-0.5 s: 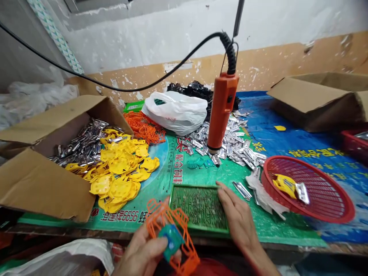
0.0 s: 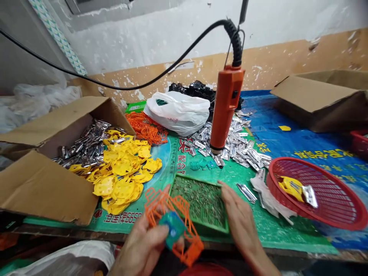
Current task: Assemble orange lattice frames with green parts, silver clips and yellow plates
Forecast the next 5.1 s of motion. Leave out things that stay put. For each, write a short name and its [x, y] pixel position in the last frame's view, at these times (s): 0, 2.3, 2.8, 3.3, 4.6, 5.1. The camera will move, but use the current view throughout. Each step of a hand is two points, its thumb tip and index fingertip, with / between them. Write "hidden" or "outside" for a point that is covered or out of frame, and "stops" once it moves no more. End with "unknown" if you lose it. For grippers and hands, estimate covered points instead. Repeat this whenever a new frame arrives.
orange lattice frame with green part: [173, 227] [168, 214] [167, 233] [168, 228] [185, 210] [190, 201]
green screw tray: [199, 203] [199, 195] [202, 210] [198, 204] [207, 192] [205, 185]
left hand: [170, 225]/[170, 198] [158, 213]/[162, 195] [158, 213]/[165, 196] [161, 212]/[165, 191] [184, 202]/[183, 193] [189, 195]/[189, 187]
right hand: [222, 186]/[215, 179] [220, 184]/[214, 176] [220, 184]/[212, 178] [217, 185]/[211, 180] [220, 173]/[211, 175] [220, 171]/[216, 176]

